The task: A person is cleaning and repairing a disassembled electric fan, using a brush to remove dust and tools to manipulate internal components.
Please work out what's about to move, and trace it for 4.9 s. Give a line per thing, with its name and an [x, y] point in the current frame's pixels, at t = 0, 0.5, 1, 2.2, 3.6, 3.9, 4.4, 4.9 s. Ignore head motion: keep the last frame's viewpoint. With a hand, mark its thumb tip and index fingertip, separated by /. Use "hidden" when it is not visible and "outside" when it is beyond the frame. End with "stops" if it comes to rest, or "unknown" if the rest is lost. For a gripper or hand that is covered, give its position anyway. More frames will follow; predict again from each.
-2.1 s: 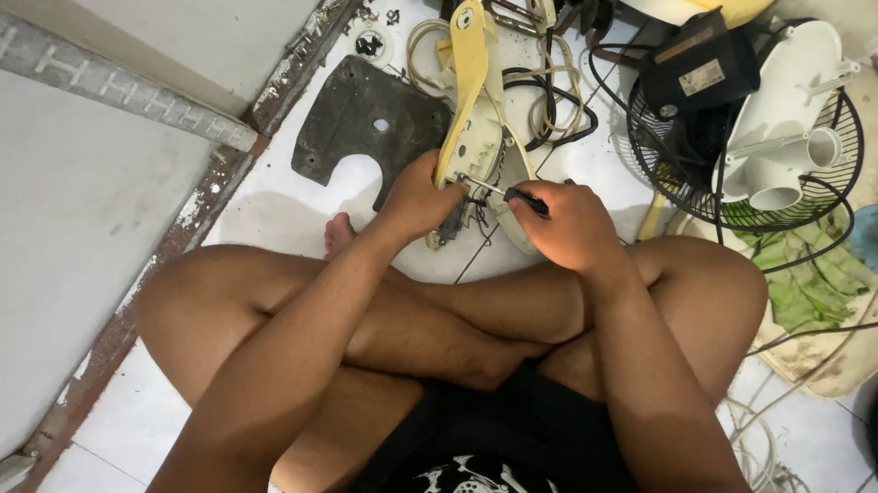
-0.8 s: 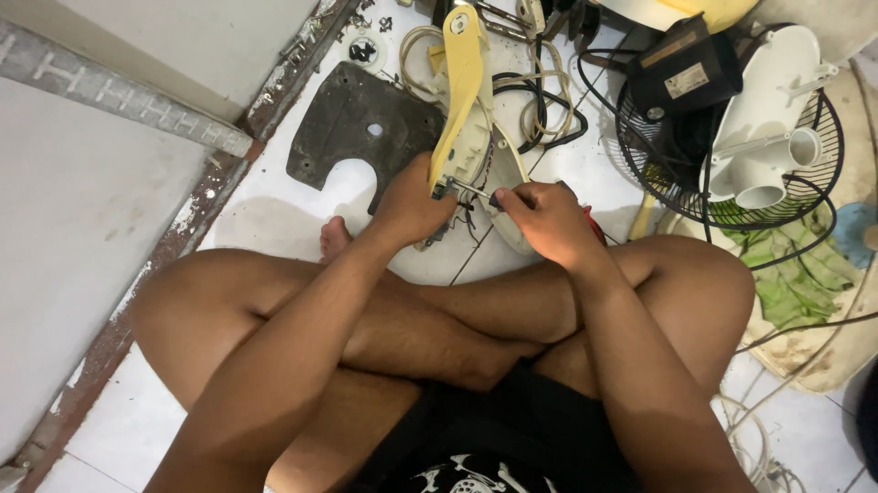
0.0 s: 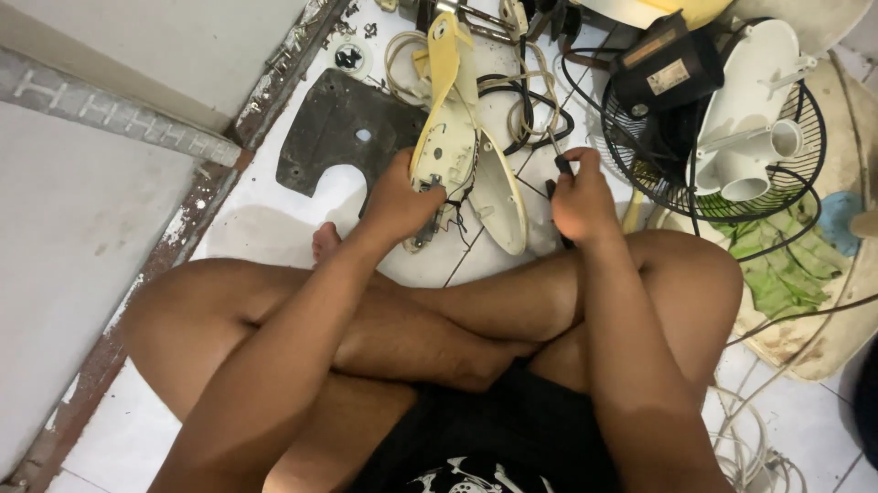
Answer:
yellow paintbrush with blue tip: [632, 212] [621, 188] [611, 167] [523, 156] [517, 155] [519, 165] [510, 184] [520, 206]
left hand: [442, 192]/[421, 156] [444, 191]/[422, 154] [443, 189]/[421, 153] [407, 124]/[431, 140] [440, 148]/[438, 156] [429, 142]/[429, 150] [422, 139]/[426, 152] [404, 125]/[412, 138]
right hand: [565, 177]/[568, 159] [587, 172]/[618, 160] [571, 191]/[607, 164] [528, 201]/[526, 134] [500, 160]/[492, 149] [508, 163]/[495, 159] [491, 185]/[482, 189] [514, 201]/[499, 208]

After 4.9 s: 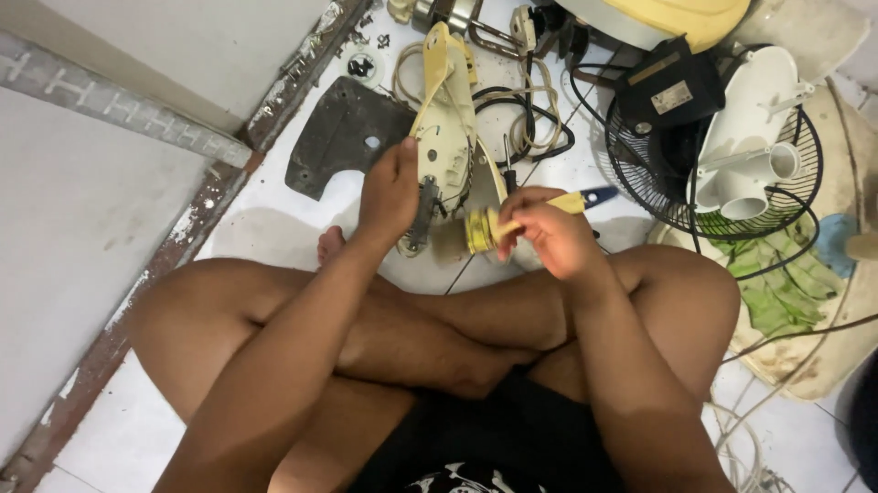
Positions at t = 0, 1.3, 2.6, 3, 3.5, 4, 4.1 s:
yellow paintbrush with blue tip: [521, 219] [593, 191] [543, 175] [588, 168] [589, 178] [531, 216] [527, 218]
yellow fan housing half with switch and wires: [443, 137] [447, 141] [446, 146] [438, 144] [449, 158] [424, 135] [424, 135]
yellow fan housing half with white tube end: [491, 189] [491, 189] [506, 151] [521, 141] [517, 129] [483, 154] [481, 159]
left hand: [410, 138]/[416, 150] [414, 171]/[411, 163] [429, 176]/[419, 186] [418, 164]/[411, 173] [429, 174]/[421, 172] [475, 171]/[454, 157] [464, 166]/[449, 155]
right hand: [514, 215]/[500, 221] [577, 160]/[584, 146] [532, 184]/[542, 156] [564, 166]/[569, 144] [554, 157]/[562, 139] [512, 177]/[524, 161] [506, 181]/[519, 164]

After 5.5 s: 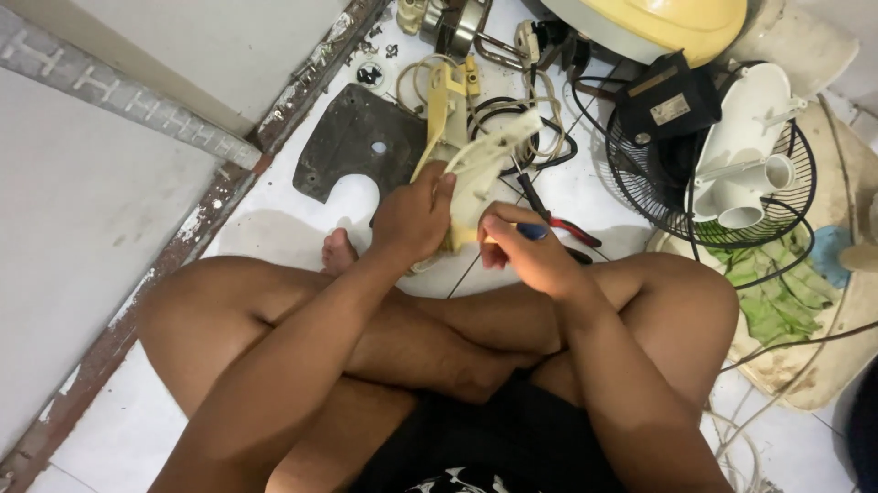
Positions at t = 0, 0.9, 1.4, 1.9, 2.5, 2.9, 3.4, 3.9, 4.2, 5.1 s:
yellow paintbrush with blue tip: [491, 236] [513, 197] [497, 229] [550, 176] [548, 166] [574, 159] [543, 180] [539, 173] [550, 163] [571, 156]
left hand: [448, 173]/[442, 171] [430, 158]/[435, 160] [432, 162]/[437, 164] [434, 162]/[435, 167] [436, 162]/[436, 166] [432, 160]/[434, 165] [436, 163]/[438, 168] [440, 164]/[440, 168] [462, 191]/[443, 170] [459, 193]/[443, 171]
right hand: [487, 218]/[479, 238] [535, 187]/[520, 200] [505, 210]/[498, 229] [574, 170]/[556, 179] [570, 164]/[554, 169] [590, 163]/[575, 165] [564, 173]/[543, 182] [554, 172]/[537, 178] [586, 162]/[566, 170] [573, 164]/[570, 164]

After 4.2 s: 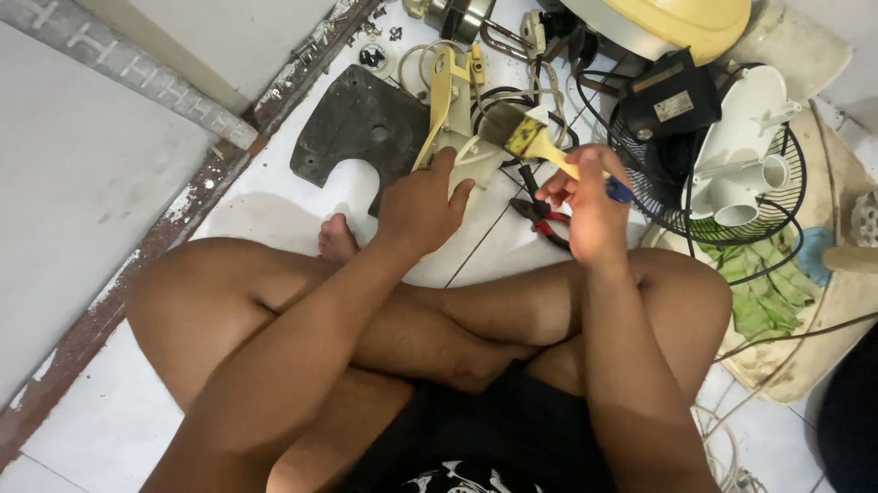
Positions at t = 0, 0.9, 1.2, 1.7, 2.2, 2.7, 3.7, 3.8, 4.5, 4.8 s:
yellow paintbrush with blue tip: [554, 155] [575, 148] [571, 153] [571, 154] [530, 169] [534, 170] [522, 191] [527, 183] [515, 205] [514, 210]
left hand: [465, 180]/[446, 157] [461, 181]/[445, 159] [458, 176]/[443, 159] [452, 166]/[437, 156] [447, 144]/[442, 154] [444, 142]/[441, 150] [456, 137]/[439, 133] [456, 138]/[441, 134] [417, 126]/[441, 124] [423, 129]/[457, 129]
right hand: [590, 155]/[570, 162] [576, 157]/[573, 156] [577, 157]/[568, 162] [583, 157]/[573, 163] [546, 174]/[531, 181] [568, 168]/[536, 173] [502, 188]/[501, 174] [515, 177]/[512, 169] [512, 178]/[494, 197] [513, 179]/[489, 204]

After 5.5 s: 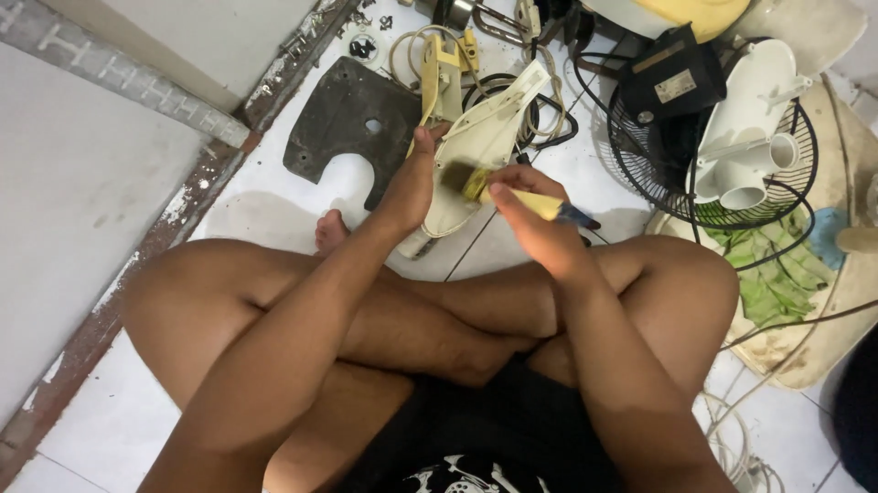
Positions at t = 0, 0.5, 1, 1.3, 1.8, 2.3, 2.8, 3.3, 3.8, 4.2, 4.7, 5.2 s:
yellow paintbrush with blue tip: [519, 199] [546, 209] [556, 195] [569, 162] [506, 187] [499, 204] [497, 202] [510, 213] [542, 162] [543, 167] [542, 195] [532, 200]
yellow fan housing half with white tube end: [473, 153] [461, 124] [453, 130] [462, 123] [448, 122] [438, 117] [416, 117] [420, 113] [461, 140] [462, 136] [465, 123] [480, 149]
left hand: [413, 121]/[453, 120] [436, 123]/[427, 115] [412, 118]/[426, 127] [411, 114]/[447, 140] [422, 124]/[445, 135] [406, 120]/[426, 121] [407, 101]/[443, 129] [397, 116]/[431, 130] [416, 120]/[472, 178] [438, 127]/[461, 178] [476, 148]/[470, 173] [489, 182]/[465, 173]
right hand: [497, 186]/[491, 182] [514, 201]/[535, 199] [528, 179]/[540, 182] [551, 148]/[562, 150] [483, 193]/[499, 169] [481, 222]/[509, 193] [477, 203]/[491, 195] [491, 227]/[499, 205] [534, 151]/[524, 150] [545, 151]/[535, 152] [530, 153]/[524, 147] [513, 160]/[517, 171]

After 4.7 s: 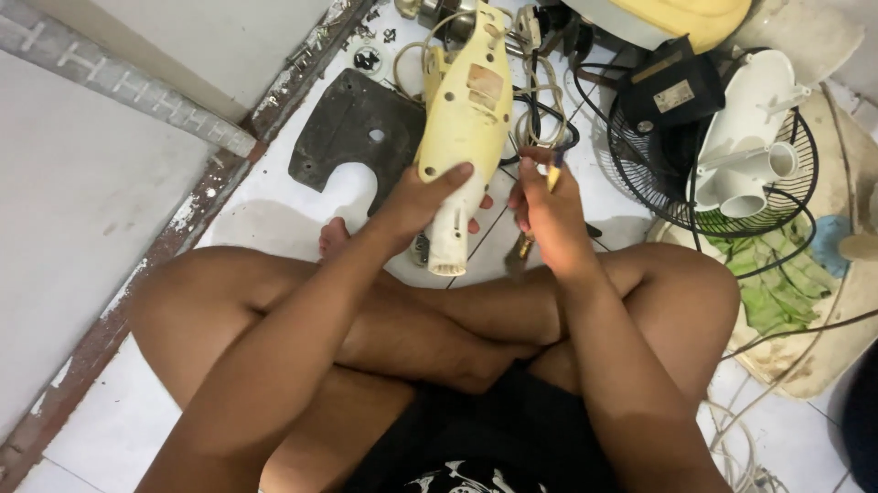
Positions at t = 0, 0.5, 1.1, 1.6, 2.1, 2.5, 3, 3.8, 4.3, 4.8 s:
yellow paintbrush with blue tip: [540, 203] [531, 208] [505, 196] [543, 203] [545, 213] [544, 220] [545, 220] [541, 222] [539, 224] [530, 224]
yellow fan housing half with white tube end: [464, 133] [479, 158] [443, 174] [457, 190] [457, 193] stops
left hand: [475, 157]/[469, 182] [488, 191]/[465, 181] [426, 128]/[431, 152] [445, 141]/[458, 156] [446, 147]/[456, 155] [451, 148]/[455, 153] [450, 147]/[457, 154] [455, 144]/[445, 151] [453, 148]/[451, 149] [453, 151]/[449, 152]
right hand: [529, 162]/[523, 156] [512, 168]/[515, 179] [493, 177]/[485, 144] [505, 185]/[481, 166] [488, 210]/[480, 199] [485, 196]/[480, 190] [483, 198]/[480, 191] [486, 197]/[481, 192] [488, 200]/[483, 192] [476, 204]/[473, 198]

